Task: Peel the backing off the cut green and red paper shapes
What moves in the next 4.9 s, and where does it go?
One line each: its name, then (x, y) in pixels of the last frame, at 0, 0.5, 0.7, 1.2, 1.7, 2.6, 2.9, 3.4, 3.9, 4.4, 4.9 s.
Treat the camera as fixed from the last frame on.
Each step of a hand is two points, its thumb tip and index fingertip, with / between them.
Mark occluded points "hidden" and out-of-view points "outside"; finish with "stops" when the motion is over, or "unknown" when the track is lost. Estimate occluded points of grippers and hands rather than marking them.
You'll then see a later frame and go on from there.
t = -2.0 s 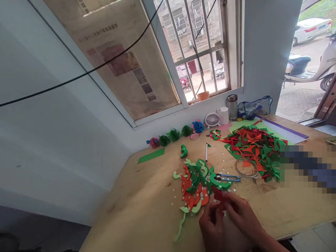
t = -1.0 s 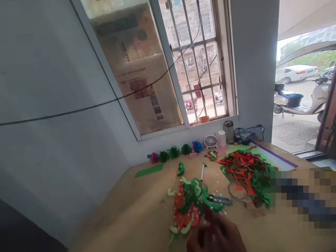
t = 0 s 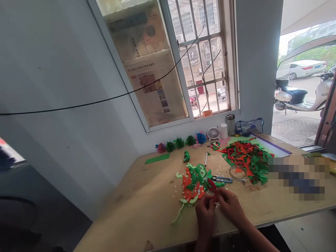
left hand: (215, 198)/(215, 201) (215, 198)/(215, 200) (214, 198)/(216, 200) (215, 198)/(216, 201) (214, 197)/(215, 200) (209, 186)/(209, 183) (214, 183)/(216, 182) (214, 183)/(214, 179) (214, 181)/(215, 181) (215, 178)/(215, 179) (215, 180)/(215, 183)
right hand: (217, 194)/(215, 198) (217, 194)/(214, 198) (217, 194)/(214, 197) (217, 194)/(214, 195) (218, 195)/(214, 196) (219, 193)/(216, 192) (217, 192)/(215, 192) (218, 189)/(216, 192) (218, 185)/(216, 188) (218, 183)/(216, 188) (217, 186)/(215, 192)

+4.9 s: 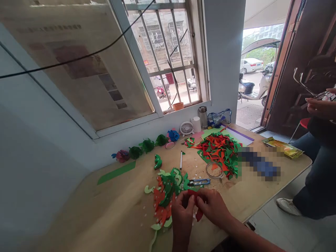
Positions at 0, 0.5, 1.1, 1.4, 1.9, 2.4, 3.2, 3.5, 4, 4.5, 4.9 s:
red curved paper cutout: (197, 203) (194, 202) (194, 208) (195, 207) (199, 204) (199, 201) (203, 191) (203, 188) (206, 190) (209, 195) (208, 198)
left hand: (195, 195)/(195, 196) (193, 199)/(190, 196) (190, 203)/(190, 202) (184, 214)/(182, 205) (156, 245)/(154, 236) (159, 225)/(161, 227) (187, 185)/(186, 188) (186, 186)/(186, 190) (172, 220)/(173, 223) (178, 210)/(180, 210) (184, 211)/(185, 209)
right hand: (198, 199)/(196, 207) (197, 198)/(195, 206) (195, 202)/(193, 209) (196, 202)/(197, 211) (199, 201)/(201, 204) (199, 198)/(199, 200) (203, 188)/(203, 192) (203, 186)/(204, 190) (207, 188)/(207, 192) (209, 192)/(209, 194) (208, 196)/(207, 195)

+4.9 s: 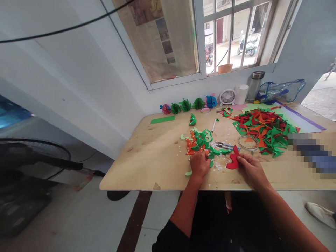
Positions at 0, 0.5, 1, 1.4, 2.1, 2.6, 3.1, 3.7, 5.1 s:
green curved paper cutout: (210, 158) (211, 158) (217, 162) (232, 163) (230, 164) (230, 164) (231, 162) (231, 162) (236, 167)
left hand: (207, 160)/(208, 159) (208, 160)/(210, 160) (216, 159)/(214, 161) (232, 161)/(229, 162) (230, 160)/(226, 162) (231, 159)/(226, 162) (231, 160)/(229, 160) (231, 158)/(230, 158) (237, 152)/(235, 149)
right hand: (235, 157)/(233, 157) (235, 158)/(232, 156) (235, 158)/(230, 158) (235, 161)/(229, 162) (232, 161)/(227, 163) (232, 161)/(227, 162) (234, 159)/(230, 164) (232, 157)/(227, 160) (235, 158)/(230, 164)

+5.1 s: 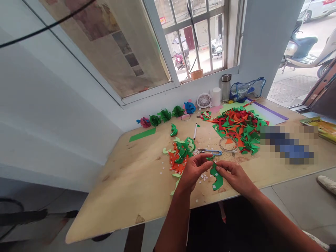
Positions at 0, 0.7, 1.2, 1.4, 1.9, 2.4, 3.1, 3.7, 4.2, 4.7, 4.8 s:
green curved paper cutout: (217, 177) (218, 177) (220, 179) (221, 181) (223, 182) (219, 179) (219, 180) (219, 180) (218, 182) (219, 185) (219, 185)
left hand: (214, 162)/(214, 157) (213, 160)/(213, 161) (216, 162)/(214, 165) (216, 163)/(216, 165) (216, 162)/(215, 165) (213, 165)/(211, 167) (212, 165)/(211, 167) (209, 168)/(211, 165) (210, 169)/(212, 167) (208, 169)/(211, 171) (208, 170)/(211, 172)

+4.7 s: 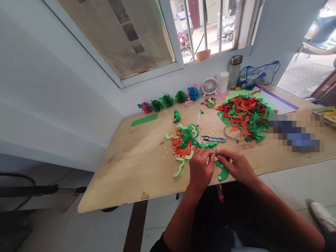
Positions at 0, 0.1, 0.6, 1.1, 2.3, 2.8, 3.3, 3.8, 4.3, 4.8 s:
green curved paper cutout: (223, 170) (223, 170) (223, 169) (222, 168) (225, 166) (221, 159) (213, 153) (213, 150) (214, 148) (216, 153)
left hand: (213, 154)/(216, 157) (212, 155)/(216, 158) (213, 153)/(216, 156) (215, 150)/(215, 154) (210, 153)/(211, 156) (205, 152)/(207, 152) (210, 151)/(210, 152) (212, 153)/(211, 153) (212, 155)/(214, 153) (213, 155)/(218, 155)
right hand: (218, 157)/(215, 161) (217, 157)/(215, 161) (217, 155)/(215, 160) (217, 155)/(214, 158) (221, 154)/(216, 154) (219, 147)/(214, 147) (217, 150)/(211, 150) (215, 155)/(213, 157) (216, 153)/(215, 156) (217, 156)/(214, 157)

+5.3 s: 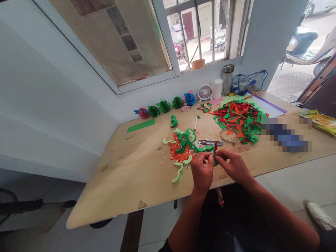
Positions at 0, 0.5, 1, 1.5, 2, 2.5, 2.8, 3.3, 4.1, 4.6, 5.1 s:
red curved paper cutout: (216, 147) (217, 147) (219, 154) (221, 161) (222, 164) hidden hidden hidden hidden hidden hidden
green curved paper cutout: (215, 156) (214, 152) (214, 148) (218, 150) (222, 152) (217, 152) (216, 153) (216, 153) (219, 150) stops
left hand: (212, 156)/(215, 157) (211, 153)/(210, 150) (213, 153)/(213, 152) (223, 154)/(222, 153) (225, 156)/(224, 157) (219, 154)/(217, 155) (215, 154)/(213, 153) (217, 153)/(214, 152) (217, 155)/(219, 154) (217, 154)/(216, 150) (216, 157)/(215, 156)
right hand: (215, 158)/(213, 160) (217, 156)/(214, 158) (220, 154)/(219, 157) (223, 156)/(223, 162) (227, 160)/(227, 166) (223, 156)/(220, 161) (224, 155)/(224, 160) (224, 154)/(219, 153) (220, 155)/(219, 157) (220, 154)/(220, 155) (219, 157)/(219, 160)

